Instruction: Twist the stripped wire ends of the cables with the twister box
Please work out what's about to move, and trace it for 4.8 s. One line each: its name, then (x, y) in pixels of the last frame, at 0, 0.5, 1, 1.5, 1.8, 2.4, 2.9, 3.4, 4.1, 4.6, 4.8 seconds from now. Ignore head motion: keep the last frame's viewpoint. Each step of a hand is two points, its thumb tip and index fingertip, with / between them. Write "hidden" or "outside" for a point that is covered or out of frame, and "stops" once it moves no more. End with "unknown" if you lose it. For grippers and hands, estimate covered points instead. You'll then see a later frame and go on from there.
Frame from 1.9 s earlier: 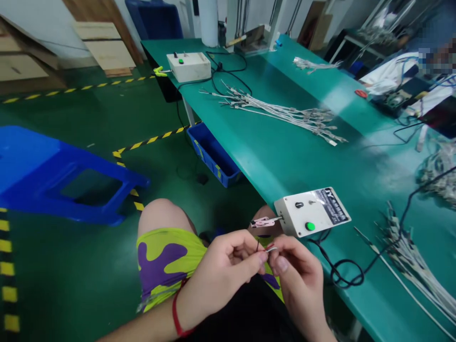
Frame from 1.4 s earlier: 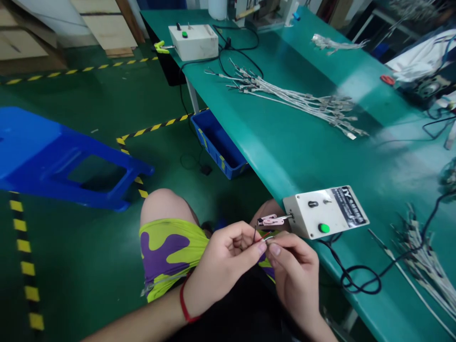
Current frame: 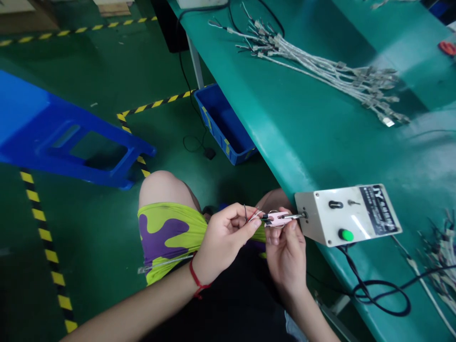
white cable with stripped wire ends: (252, 218) (253, 217) (253, 218) (254, 219) (252, 219) (252, 234) (266, 255) (266, 259) (266, 256) (263, 248) (262, 246)
left hand: (261, 219)/(259, 221) (262, 220)/(260, 220) (262, 220)/(261, 220) (263, 222)/(260, 222) (261, 221)/(254, 230) (263, 238)/(252, 247) (277, 265)/(268, 269) (276, 269)/(270, 274) (271, 262)/(270, 276) (268, 251)/(269, 261) (267, 250)/(268, 253)
right hand: (291, 219)/(283, 210) (291, 220)/(283, 210) (292, 220)/(282, 210) (285, 243)/(283, 230) (320, 246)/(356, 239) (306, 263)/(314, 255) (277, 268)/(278, 262) (278, 264)/(279, 263) (274, 262)/(278, 259) (276, 256)/(276, 263) (276, 250)/(275, 251)

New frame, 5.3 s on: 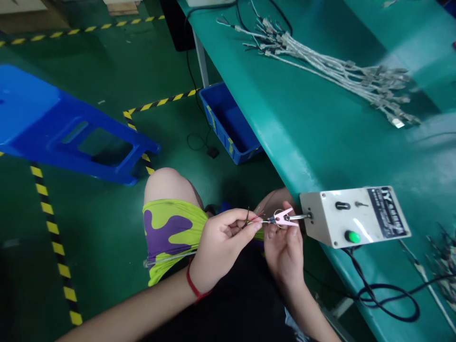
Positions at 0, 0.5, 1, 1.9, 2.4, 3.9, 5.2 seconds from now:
white cable with stripped wire ends: (254, 220) (256, 219) (258, 217) (258, 219) (259, 219) (269, 252) (257, 228)
left hand: (261, 223)/(262, 222) (263, 222)/(258, 227) (265, 222)/(257, 231) (265, 223)/(260, 230) (267, 222)/(260, 232) (275, 257)/(274, 263) (265, 238)/(265, 243)
right hand: (294, 225)/(287, 207) (294, 219)/(289, 211) (294, 219)/(288, 210) (295, 220)/(286, 208) (295, 220)/(285, 209) (280, 257)/(279, 252) (272, 243)/(272, 241)

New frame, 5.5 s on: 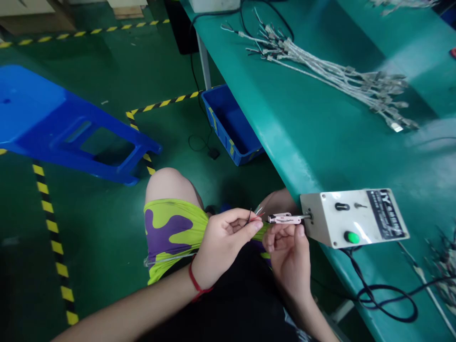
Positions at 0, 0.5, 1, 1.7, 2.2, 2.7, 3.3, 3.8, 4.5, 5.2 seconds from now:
white cable with stripped wire ends: (254, 217) (257, 212) (258, 212) (259, 214) (259, 215) (260, 215) (259, 215) (259, 214) (259, 231) (273, 245)
left hand: (262, 222)/(262, 223) (264, 218)/(265, 219) (266, 217)/(266, 219) (267, 222)/(265, 224) (267, 222)/(267, 225) (267, 223)/(267, 227) (265, 221)/(263, 227) (266, 221)/(264, 227) (270, 239)/(267, 243) (276, 256)/(283, 262)
right hand: (298, 224)/(274, 232) (296, 223)/(286, 209) (299, 219)/(289, 218) (299, 220)/(290, 214) (299, 220)/(291, 213) (302, 224)/(283, 215) (323, 245)/(356, 244) (325, 246)/(358, 243) (277, 251)/(276, 239) (278, 243)/(278, 239)

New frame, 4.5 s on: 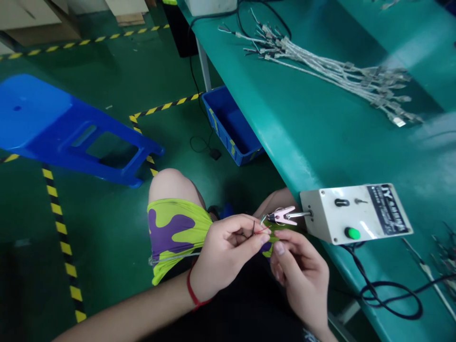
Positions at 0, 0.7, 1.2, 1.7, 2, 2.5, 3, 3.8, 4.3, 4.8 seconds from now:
white cable with stripped wire ends: (258, 228) (272, 242) (254, 222) (253, 211) (254, 210) (258, 212) (258, 212) (258, 213) (258, 212) (254, 224)
left hand: (269, 235)/(266, 240) (276, 252)/(282, 258) (261, 230)/(263, 229) (259, 215)/(262, 213) (261, 215)/(263, 214) (266, 218)/(267, 219) (266, 217)/(265, 219) (266, 218)/(267, 222) (265, 219)/(265, 225) (262, 232)/(262, 236)
right hand: (277, 248)/(276, 236) (278, 240)/(278, 236) (279, 234)/(274, 235) (295, 219)/(281, 210) (295, 218)/(283, 207) (294, 217)/(284, 208) (293, 218)/(284, 208) (292, 245)/(315, 229) (320, 238)/(356, 231) (292, 259)/(299, 242)

